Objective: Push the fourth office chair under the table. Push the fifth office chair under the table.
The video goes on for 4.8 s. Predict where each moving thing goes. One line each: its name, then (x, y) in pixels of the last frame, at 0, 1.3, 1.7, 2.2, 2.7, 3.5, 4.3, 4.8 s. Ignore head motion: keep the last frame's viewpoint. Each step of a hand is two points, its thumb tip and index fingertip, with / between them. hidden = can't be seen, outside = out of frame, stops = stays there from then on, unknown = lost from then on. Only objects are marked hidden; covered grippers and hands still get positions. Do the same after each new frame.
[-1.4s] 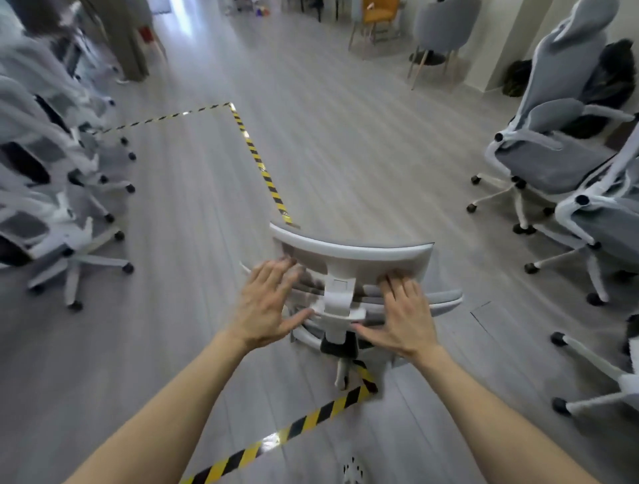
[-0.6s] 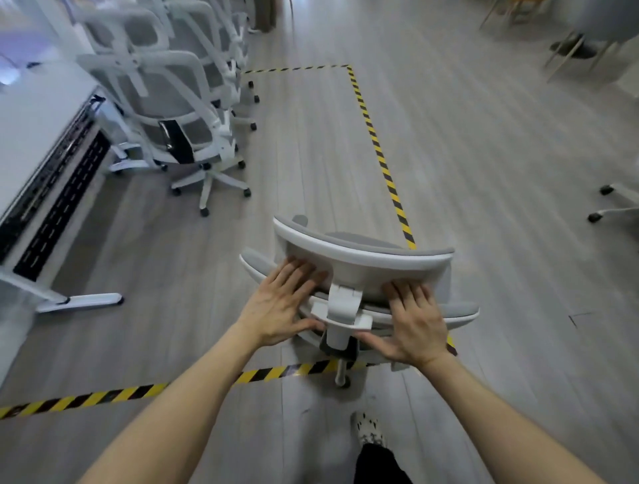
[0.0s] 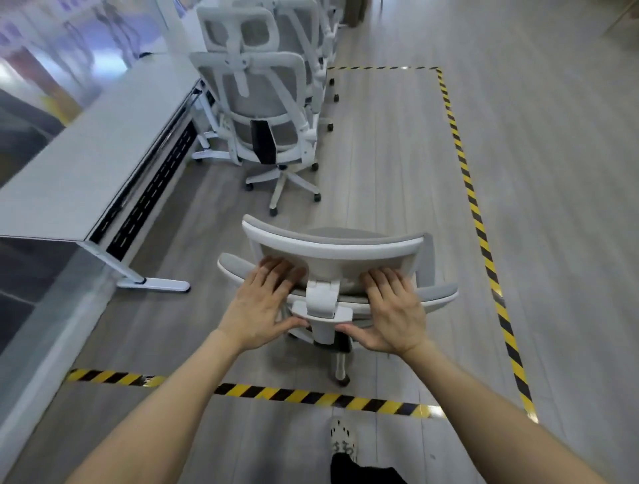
white and grey office chair: (332, 299) (161, 152) (154, 146) (147, 146) (149, 154) hidden hidden hidden
left hand: (308, 318)/(297, 270) (170, 190)/(168, 166) (163, 175)/(163, 154) (162, 177)/(159, 152) (168, 193)/(168, 189) (591, 414)/(600, 398) outside outside
right hand: (341, 319)/(371, 274) (181, 179)/(210, 162) (173, 169)/(199, 151) (178, 171)/(196, 148) (219, 199)/(230, 179) outside outside outside

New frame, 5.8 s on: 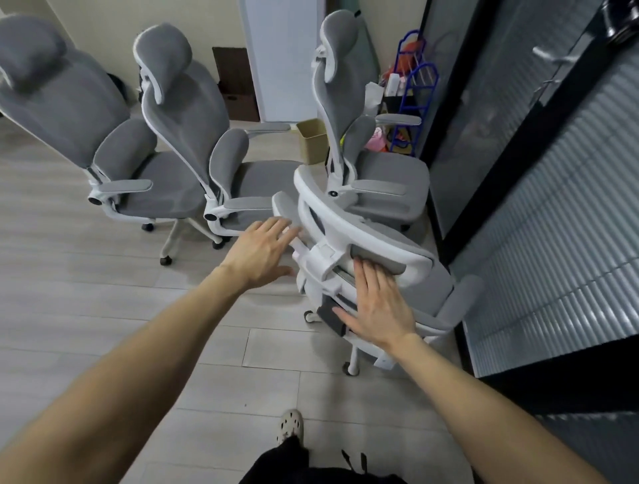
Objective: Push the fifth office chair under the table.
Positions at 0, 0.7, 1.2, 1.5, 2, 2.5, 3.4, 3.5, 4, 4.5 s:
white and grey office chair: (364, 279) (361, 343) (339, 433) outside outside outside outside hidden hidden hidden
left hand: (295, 274)/(294, 226) (369, 423)/(340, 343) outside outside outside unknown
right hand: (336, 304)/(363, 258) (395, 418)/(413, 361) outside outside outside outside unknown

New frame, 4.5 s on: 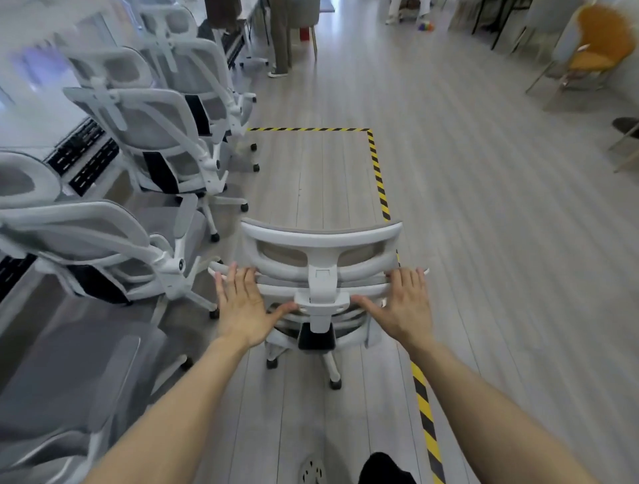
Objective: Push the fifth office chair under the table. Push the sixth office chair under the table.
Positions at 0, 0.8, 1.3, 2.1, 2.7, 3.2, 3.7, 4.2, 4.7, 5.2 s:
white and grey office chair: (319, 299) (323, 164) (318, 120) (323, 75) (325, 58) (313, 120) stops
left hand: (294, 302)/(249, 273) (303, 168)/(274, 155) (299, 115)/(282, 115) (307, 73)/(292, 74) (309, 59)/(302, 50) (352, 55)/(350, 55) (466, 99)/(475, 99) (584, 151)/(594, 153) outside outside
right hand: (356, 297)/(390, 285) (348, 158)/(367, 156) (340, 116)/(358, 115) (339, 70)/(354, 71) (344, 52)/(353, 51) (381, 67)/(388, 71) (489, 114)/(498, 121) (622, 167)/(638, 179) outside outside

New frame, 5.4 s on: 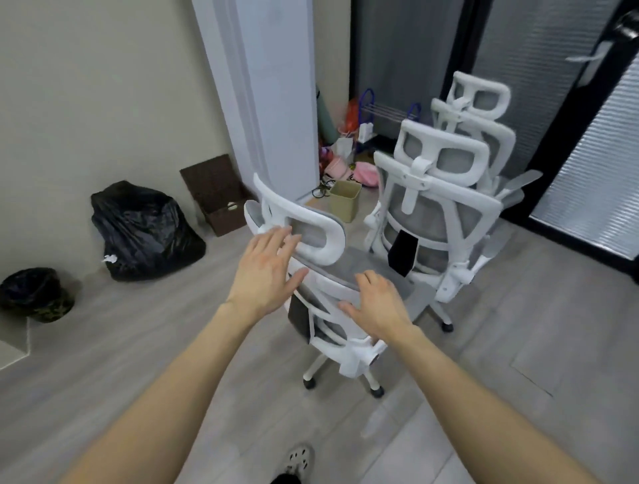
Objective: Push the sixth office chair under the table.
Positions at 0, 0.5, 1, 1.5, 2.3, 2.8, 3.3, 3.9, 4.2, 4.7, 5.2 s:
white and grey office chair: (329, 289) (326, 290) (317, 321) (338, 360) outside outside outside hidden hidden hidden hidden
left hand: (304, 268)/(293, 239) (316, 227)/(303, 224) (289, 273)/(282, 260) (292, 340)/(298, 314) outside/(494, 481) outside unknown
right hand: (342, 302)/(358, 280) (314, 292)/(340, 296) (283, 346)/(315, 359) (272, 410)/(302, 428) outside outside unknown

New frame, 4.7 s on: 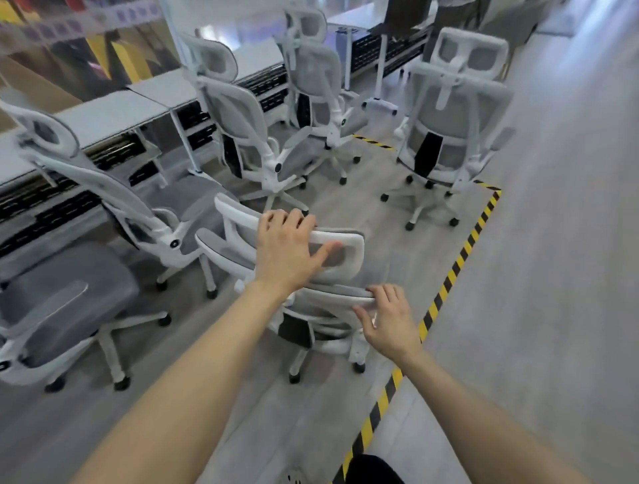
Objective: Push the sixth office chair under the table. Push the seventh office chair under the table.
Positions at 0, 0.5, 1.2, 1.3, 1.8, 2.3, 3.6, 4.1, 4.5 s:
white and grey office chair: (305, 294) (339, 226) (377, 163) (380, 157) (383, 140) (384, 133) hidden hidden hidden
left hand: (332, 239)/(307, 234) (367, 174)/(347, 169) (405, 119)/(393, 116) (410, 115)/(398, 113) (418, 100)/(408, 99) (424, 104)/(421, 99) outside unknown
right hand: (356, 304)/(367, 292) (377, 246)/(389, 244) (415, 180)/(424, 183) (420, 177)/(430, 178) (425, 160)/(436, 163) (434, 159)/(447, 157) unknown

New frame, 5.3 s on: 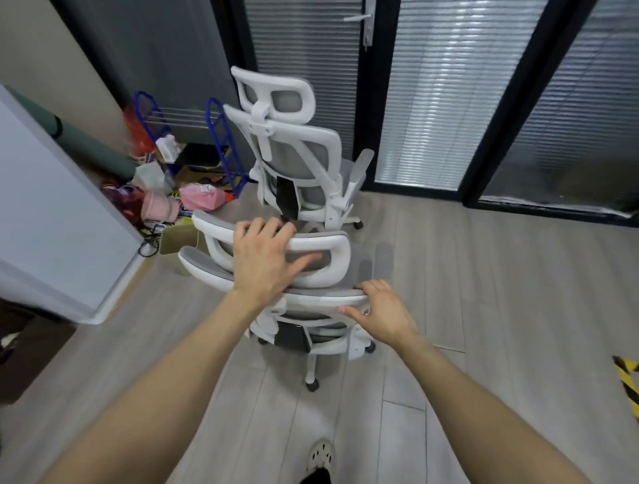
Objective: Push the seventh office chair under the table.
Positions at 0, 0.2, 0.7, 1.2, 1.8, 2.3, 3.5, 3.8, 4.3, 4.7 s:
white and grey office chair: (295, 294) (306, 299) (386, 317) (472, 322) (609, 329) outside outside outside outside outside
left hand: (317, 248)/(285, 240) (344, 260)/(309, 249) (486, 304)/(447, 274) (634, 309)/(601, 273) outside outside outside outside unknown
right hand: (339, 305)/(355, 290) (361, 317)/(377, 302) (483, 367)/(494, 354) (596, 377)/(618, 388) outside outside outside outside outside unknown

